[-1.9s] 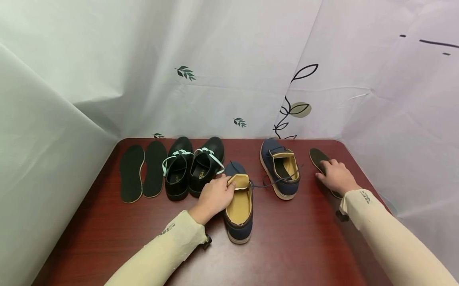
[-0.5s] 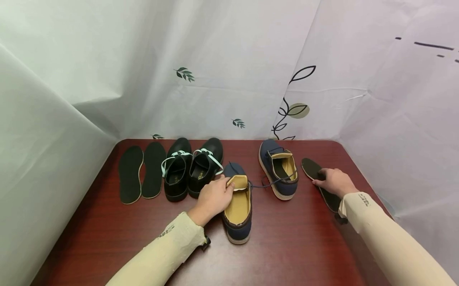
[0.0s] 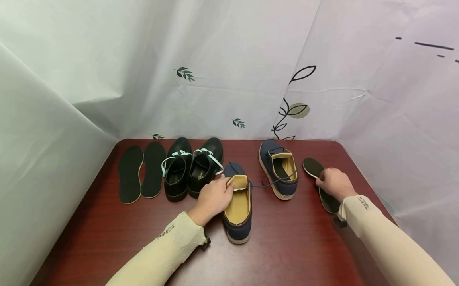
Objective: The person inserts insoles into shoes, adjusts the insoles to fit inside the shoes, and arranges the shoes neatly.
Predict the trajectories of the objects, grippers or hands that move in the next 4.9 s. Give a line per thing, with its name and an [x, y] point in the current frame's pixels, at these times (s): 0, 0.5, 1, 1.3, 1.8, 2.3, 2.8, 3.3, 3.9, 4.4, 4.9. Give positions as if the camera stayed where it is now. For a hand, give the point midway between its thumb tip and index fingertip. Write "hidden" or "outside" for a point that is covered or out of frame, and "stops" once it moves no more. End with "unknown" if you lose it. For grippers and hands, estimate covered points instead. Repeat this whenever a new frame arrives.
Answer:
dark insole: [322, 183] [321, 184] [307, 181] [286, 196] [258, 227] [257, 229] [248, 224] [242, 217] [237, 216] [238, 212] [238, 211]
right hand: [322, 184] [319, 181] [304, 179] [281, 192] [250, 223] [250, 224] [244, 220] [237, 213] [231, 237] [233, 232] [231, 229]

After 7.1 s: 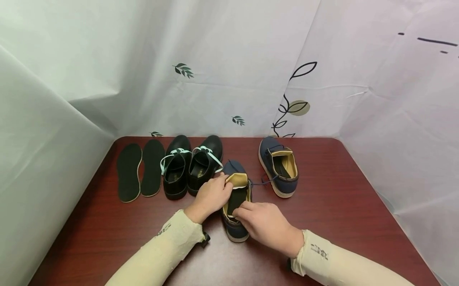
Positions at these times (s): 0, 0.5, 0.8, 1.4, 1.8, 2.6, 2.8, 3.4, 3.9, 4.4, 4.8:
dark insole: [237, 202] [237, 201] [237, 201] [238, 202] [238, 201] [238, 202] [238, 202] [241, 205] [251, 195] [269, 191] [290, 196]
navy shoe with tan lining: [237, 201] [237, 201] [237, 201] [237, 201] [237, 201] [237, 200] [237, 200] [240, 197] [246, 182] [264, 172] [285, 171]
left hand: [227, 179] [227, 178] [227, 179] [226, 178] [227, 178] [226, 178] [226, 177] [218, 176] [218, 171] [233, 169] [252, 170]
right hand: [234, 219] [233, 220] [235, 222] [230, 234] [230, 235] [232, 240] [232, 241] [234, 244] [250, 230] [276, 225] [295, 229]

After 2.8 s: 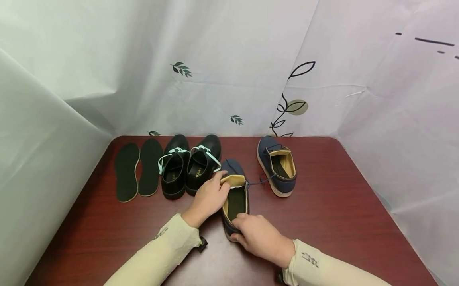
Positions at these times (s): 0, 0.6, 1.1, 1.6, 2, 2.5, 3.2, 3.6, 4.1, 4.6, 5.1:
dark insole: [237, 202] [239, 204] [249, 194] [268, 191] [289, 196] [307, 190] [325, 166] [325, 165] [309, 168] [306, 167] [305, 168]
navy shoe with tan lining: [235, 199] [238, 197] [245, 181] [262, 171] [283, 170] [300, 165] [321, 154] [321, 160] [307, 165] stops
left hand: [224, 176] [216, 176] [217, 170] [231, 168] [250, 169] [259, 169] [246, 182] [244, 187] [243, 190] [241, 190] [239, 190]
right hand: [230, 241] [233, 243] [248, 230] [274, 224] [293, 228] [311, 223] [322, 198] [323, 195] [309, 194] [302, 190] [301, 182]

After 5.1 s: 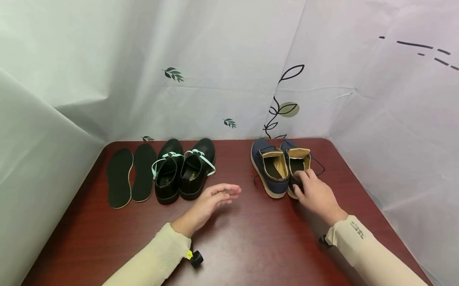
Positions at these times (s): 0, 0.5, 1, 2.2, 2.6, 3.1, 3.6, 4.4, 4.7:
black shoe with mint laces: [196, 168] [196, 168] [196, 168] [197, 167] [196, 166] [200, 167] [211, 173] [230, 194] [227, 199]
left hand: [232, 192] [221, 193] [205, 196] [178, 201] [177, 201] [178, 197] [188, 188] [219, 206] [217, 210]
right hand: [293, 183] [258, 187] [226, 192] [181, 188] [183, 196] [187, 203] [203, 214] [228, 242] [224, 245]

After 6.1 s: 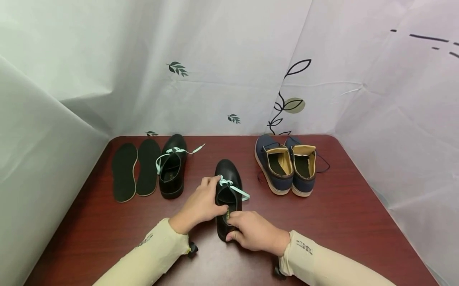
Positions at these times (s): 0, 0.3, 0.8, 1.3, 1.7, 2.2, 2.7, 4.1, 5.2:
left hand: [219, 192] [220, 193] [218, 190] [217, 189] [218, 188] [217, 187] [217, 189] [149, 174] [142, 163]
right hand: [224, 242] [224, 242] [224, 242] [223, 230] [227, 186] stops

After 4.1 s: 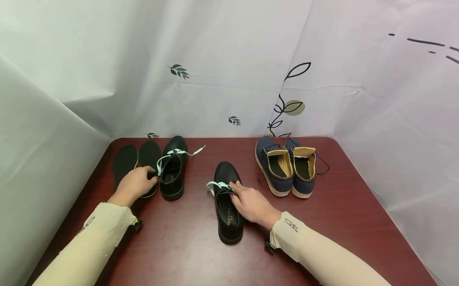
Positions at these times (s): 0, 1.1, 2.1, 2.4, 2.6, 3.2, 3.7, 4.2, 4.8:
dark insole: [148, 168] [146, 176] [146, 178] [146, 178] [146, 178] [146, 178] [145, 179] [141, 188] [137, 203]
left hand: [150, 176] [143, 164] [146, 170] [147, 171] [147, 172] [147, 171] [145, 176] [136, 182] [135, 194]

